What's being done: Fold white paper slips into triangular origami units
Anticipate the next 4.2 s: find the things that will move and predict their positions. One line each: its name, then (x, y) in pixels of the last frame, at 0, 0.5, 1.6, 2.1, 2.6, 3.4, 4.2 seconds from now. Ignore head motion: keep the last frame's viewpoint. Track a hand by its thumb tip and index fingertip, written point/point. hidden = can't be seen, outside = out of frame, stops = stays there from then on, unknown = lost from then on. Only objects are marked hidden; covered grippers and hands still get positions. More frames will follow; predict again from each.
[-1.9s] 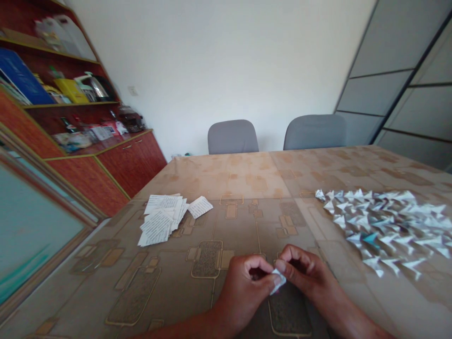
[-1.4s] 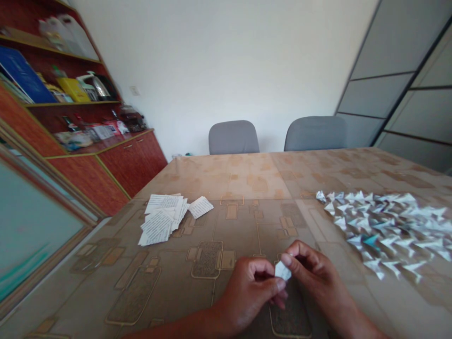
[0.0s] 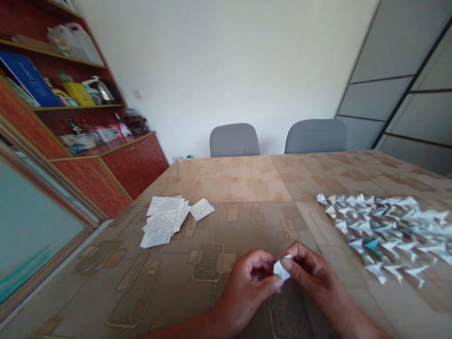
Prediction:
folded white printed paper slip: (281, 270) (277, 262) (280, 275) (274, 270) (275, 270) (279, 264) (272, 269)
left hand: (284, 280)/(279, 280) (268, 265)/(270, 270) (277, 270)/(275, 273) (273, 261)/(265, 263) (274, 262)/(268, 265) (271, 267)/(271, 269) (278, 274)/(282, 279)
right hand: (284, 260)/(288, 271) (285, 257)/(289, 269) (280, 267)/(283, 281) (286, 271)/(285, 275) (280, 274)/(278, 271) (286, 273)/(285, 264) (292, 278)/(286, 281)

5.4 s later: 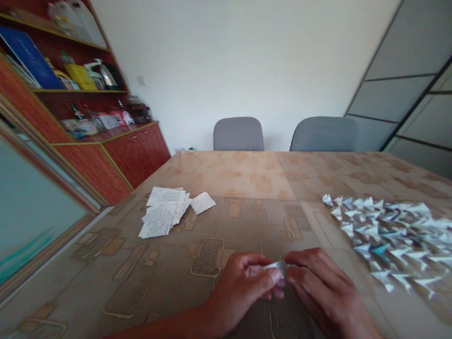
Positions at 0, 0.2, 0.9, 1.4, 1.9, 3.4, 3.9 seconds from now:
left hand: (277, 270)/(278, 269) (280, 270)/(283, 279) (278, 276)/(279, 262) (279, 272)/(280, 288) (280, 271)/(278, 287) (280, 273)/(274, 284) (287, 289)/(286, 271)
right hand: (295, 278)/(285, 281) (295, 276)/(284, 278) (285, 272)/(286, 277) (284, 272)/(288, 283) (288, 260)/(289, 279) (291, 256)/(286, 271) (286, 269)/(291, 281)

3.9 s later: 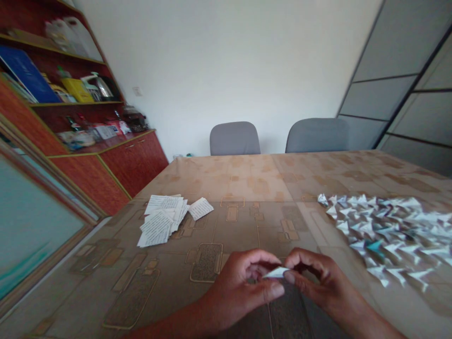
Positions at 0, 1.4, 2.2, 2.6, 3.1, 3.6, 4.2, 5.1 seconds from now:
left hand: (284, 289)/(283, 272) (280, 272)/(284, 282) (282, 277)/(283, 291) (279, 282)/(282, 288) (278, 270)/(282, 289) (274, 268)/(281, 287) (278, 273)/(280, 273) (281, 278)/(273, 276)
right hand: (283, 270)/(288, 281) (299, 285)/(279, 268) (297, 291)/(281, 280) (293, 286)/(279, 282) (288, 271)/(283, 257) (284, 276)/(283, 277) (280, 276)/(279, 281) (281, 272)/(286, 289)

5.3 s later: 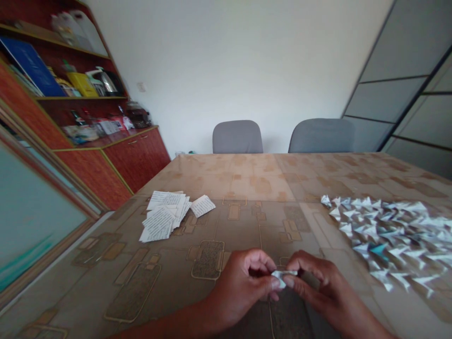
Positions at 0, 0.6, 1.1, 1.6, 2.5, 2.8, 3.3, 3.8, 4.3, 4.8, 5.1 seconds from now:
folded white printed paper slip: (280, 278) (282, 269) (282, 267) (284, 265) (282, 262) (282, 259) (285, 265) (287, 271) (284, 267) (277, 262) (278, 263)
left hand: (285, 282)/(276, 279) (279, 272)/(273, 269) (276, 263)/(269, 268) (278, 264)/(271, 264) (275, 257)/(268, 263) (274, 256)/(267, 261) (275, 261)/(277, 261) (278, 276)/(274, 274) (287, 285)/(282, 270) (278, 260)/(271, 268) (282, 266)/(278, 274)
right hand: (281, 276)/(289, 287) (289, 267)/(294, 281) (290, 263)/(295, 278) (291, 265)/(295, 278) (292, 262)/(289, 273) (290, 264)/(289, 267) (291, 268)/(291, 273) (292, 273)/(288, 275) (288, 270)/(287, 277) (282, 273)/(280, 281) (280, 276)/(275, 278)

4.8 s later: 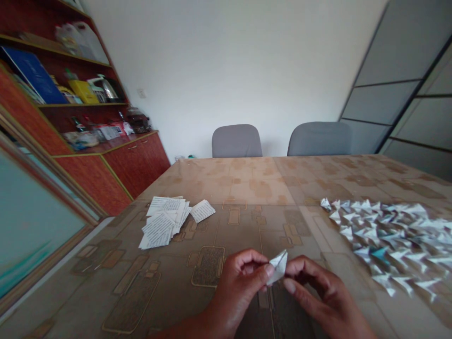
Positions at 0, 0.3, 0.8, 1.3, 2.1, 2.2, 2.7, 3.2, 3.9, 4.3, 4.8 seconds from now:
folded white printed paper slip: (278, 267) (279, 269) (279, 266) (282, 275) (280, 281) (280, 280) (278, 273) (279, 275) (278, 273) (277, 271) (279, 275)
left hand: (278, 266)/(272, 274) (283, 272)/(279, 280) (285, 282)/(274, 281) (285, 291)/(275, 291) (284, 287)/(280, 297) (282, 285)/(276, 295) (271, 257)/(277, 283) (280, 281)/(279, 296) (274, 274)/(267, 279) (277, 272)/(267, 278) (279, 274)/(275, 283)
right hand: (284, 279)/(282, 288) (282, 282)/(276, 285) (282, 280)/(279, 287) (280, 280)/(284, 289) (283, 275)/(291, 293) (285, 269)/(292, 294) (287, 272)/(295, 288) (287, 271)/(296, 289) (289, 267)/(288, 281) (291, 263)/(292, 282) (288, 270)/(293, 283)

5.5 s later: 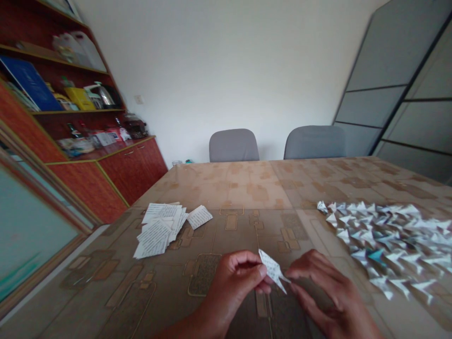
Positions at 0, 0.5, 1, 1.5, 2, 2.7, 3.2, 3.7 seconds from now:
folded white printed paper slip: (273, 269) (276, 277) (275, 278) (277, 275) (274, 278) (275, 270) (276, 280) (276, 282)
left hand: (272, 267)/(269, 273) (279, 275)/(274, 282) (281, 285)/(280, 282) (277, 276)/(274, 275) (276, 279)/(274, 276) (272, 263)/(273, 270) (272, 264)/(275, 270) (275, 270)/(272, 277)
right hand: (293, 284)/(288, 285) (284, 283)/(278, 281) (283, 284)/(289, 298) (283, 281)/(285, 291) (283, 283)/(284, 301) (284, 283)/(288, 305) (284, 286)/(287, 304) (285, 286)/(290, 310)

